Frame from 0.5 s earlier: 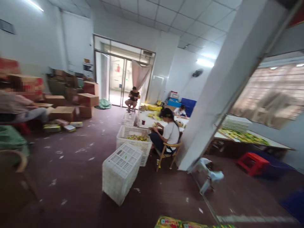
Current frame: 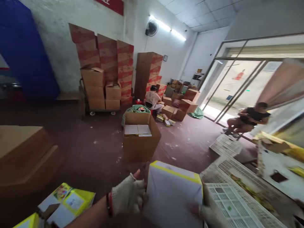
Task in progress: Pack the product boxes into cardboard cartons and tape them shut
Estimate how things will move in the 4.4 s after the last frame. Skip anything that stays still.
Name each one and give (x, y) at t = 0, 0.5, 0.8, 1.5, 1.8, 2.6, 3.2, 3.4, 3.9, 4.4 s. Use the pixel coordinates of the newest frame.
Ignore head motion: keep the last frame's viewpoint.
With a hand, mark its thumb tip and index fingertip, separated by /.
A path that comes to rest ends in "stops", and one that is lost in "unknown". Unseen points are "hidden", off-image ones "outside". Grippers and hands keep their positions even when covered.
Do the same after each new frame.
yellow and white product box: hidden (149, 129) (139, 126) (134, 131) (131, 133) (133, 132) hidden hidden hidden hidden
brown cardboard carton: (141, 137) (141, 137) (141, 137) (141, 137) (141, 137) (138, 153) (133, 154) (133, 151) (131, 151) (132, 156)
left hand: (142, 170)/(148, 186) (121, 126)/(120, 131) (127, 118)/(125, 120) (133, 116)/(134, 113) (133, 116)/(134, 113) (134, 116)/(134, 116) (134, 135)/(135, 131) (132, 138)/(136, 134) (130, 127)/(132, 123) (143, 136)/(145, 133)

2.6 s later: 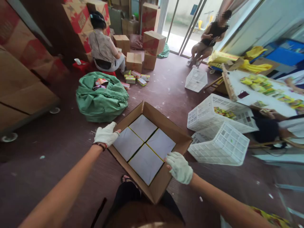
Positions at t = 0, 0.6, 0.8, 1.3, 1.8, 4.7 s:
brown cardboard carton: (147, 151) (141, 154) (141, 155) (139, 157) (145, 160) (144, 147)
left hand: (120, 130)/(115, 124) (145, 159)/(136, 145) (142, 161)/(137, 145) (135, 161)/(129, 146) (151, 142)/(149, 133) (145, 137)/(143, 128)
right hand: (167, 163)/(161, 156) (147, 145)/(142, 142) (174, 124)/(172, 116) (148, 151)/(146, 143) (154, 141)/(154, 134) (186, 135)/(185, 143)

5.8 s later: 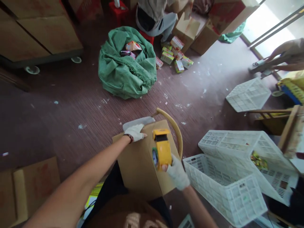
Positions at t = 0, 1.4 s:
yellow tape dispenser: (161, 149) (147, 146)
left hand: (146, 135)/(143, 124) (150, 126)/(143, 131)
right hand: (160, 162)/(160, 156) (148, 161)/(146, 151)

